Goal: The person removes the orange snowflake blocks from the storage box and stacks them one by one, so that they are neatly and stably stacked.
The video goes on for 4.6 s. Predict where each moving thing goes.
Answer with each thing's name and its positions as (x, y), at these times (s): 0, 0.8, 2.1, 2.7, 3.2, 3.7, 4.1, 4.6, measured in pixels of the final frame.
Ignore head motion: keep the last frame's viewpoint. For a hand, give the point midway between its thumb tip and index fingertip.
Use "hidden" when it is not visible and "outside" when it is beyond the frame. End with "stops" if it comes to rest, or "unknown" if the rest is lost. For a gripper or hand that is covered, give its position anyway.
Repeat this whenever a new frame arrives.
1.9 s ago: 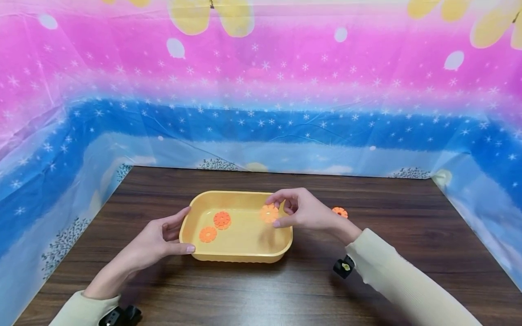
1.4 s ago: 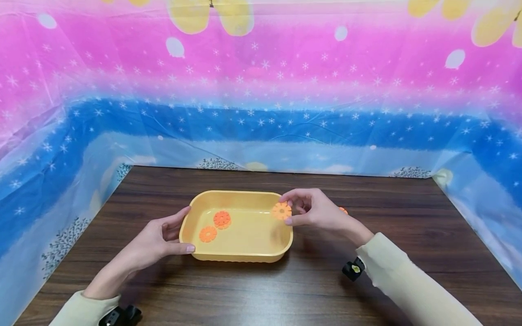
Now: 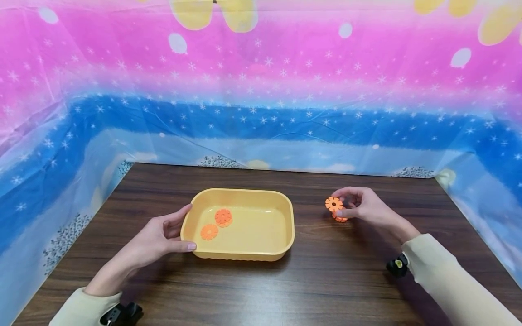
light orange snowflake block: (334, 204) (342, 209) stops
right hand: (327, 203) (335, 207) (334, 210) (334, 210) (334, 211) (338, 211) (337, 209) (320, 207)

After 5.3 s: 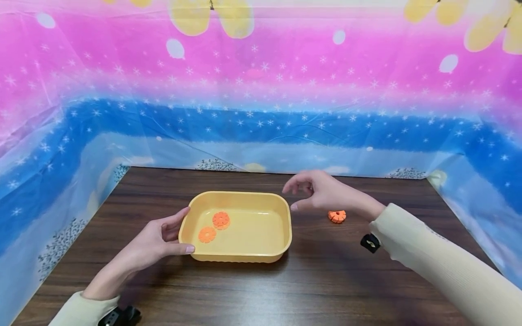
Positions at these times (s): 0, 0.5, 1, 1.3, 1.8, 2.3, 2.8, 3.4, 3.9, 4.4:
right hand: (281, 199) (248, 199) (219, 206) (211, 213) (205, 225) (205, 230) (207, 232) (209, 232) stops

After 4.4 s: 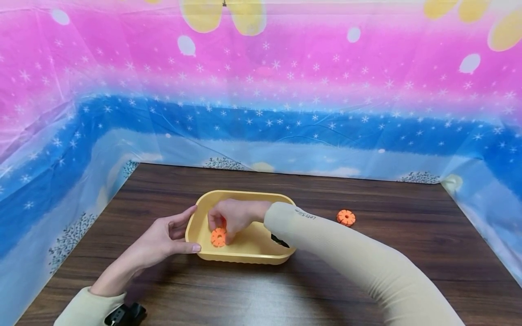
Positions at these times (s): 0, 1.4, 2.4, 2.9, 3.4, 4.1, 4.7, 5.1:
light orange snowflake block: (219, 237) (214, 225) (225, 214) (244, 210) (268, 208) (296, 203) (318, 206) (332, 210)
right hand: (218, 233) (214, 222) (224, 211) (242, 208) (264, 205) (292, 202) (313, 204) (326, 208)

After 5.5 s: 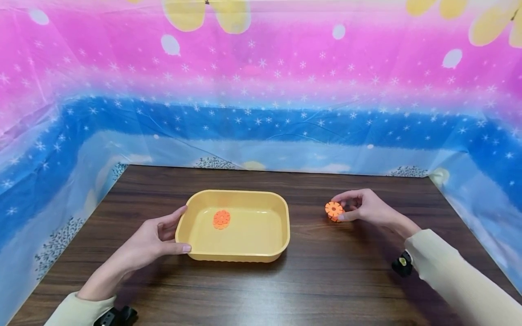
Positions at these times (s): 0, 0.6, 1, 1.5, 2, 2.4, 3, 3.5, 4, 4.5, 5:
right hand: (328, 207) (332, 209) (332, 209) (332, 209) (331, 210) (332, 210) (322, 201) (282, 194) (242, 204) (225, 215) (222, 217)

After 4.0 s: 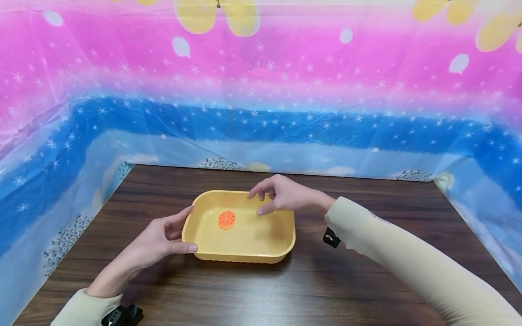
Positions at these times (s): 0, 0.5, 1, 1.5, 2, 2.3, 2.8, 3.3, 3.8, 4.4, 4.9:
deep orange snowflake block: (227, 218) (227, 218) (227, 219) (233, 228) (235, 229) (235, 230) (236, 231) (237, 230) (238, 228) (239, 225) (247, 220)
right hand: (248, 204) (231, 215) (227, 217) (230, 226) (234, 226) (234, 228) (234, 228) (235, 228) (236, 225) (237, 223) (245, 218)

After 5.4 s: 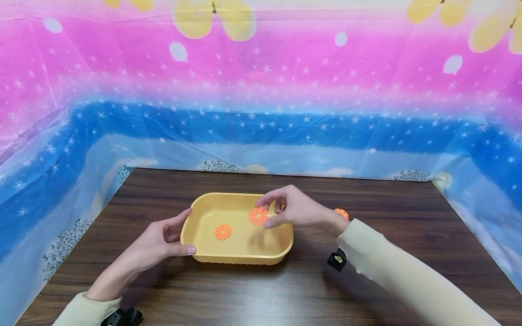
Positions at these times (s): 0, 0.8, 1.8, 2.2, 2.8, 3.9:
deep orange snowflake block: (259, 216) (293, 212) (339, 212) stops
right hand: (256, 214) (289, 210) (333, 210) (334, 211) (334, 213) (331, 204)

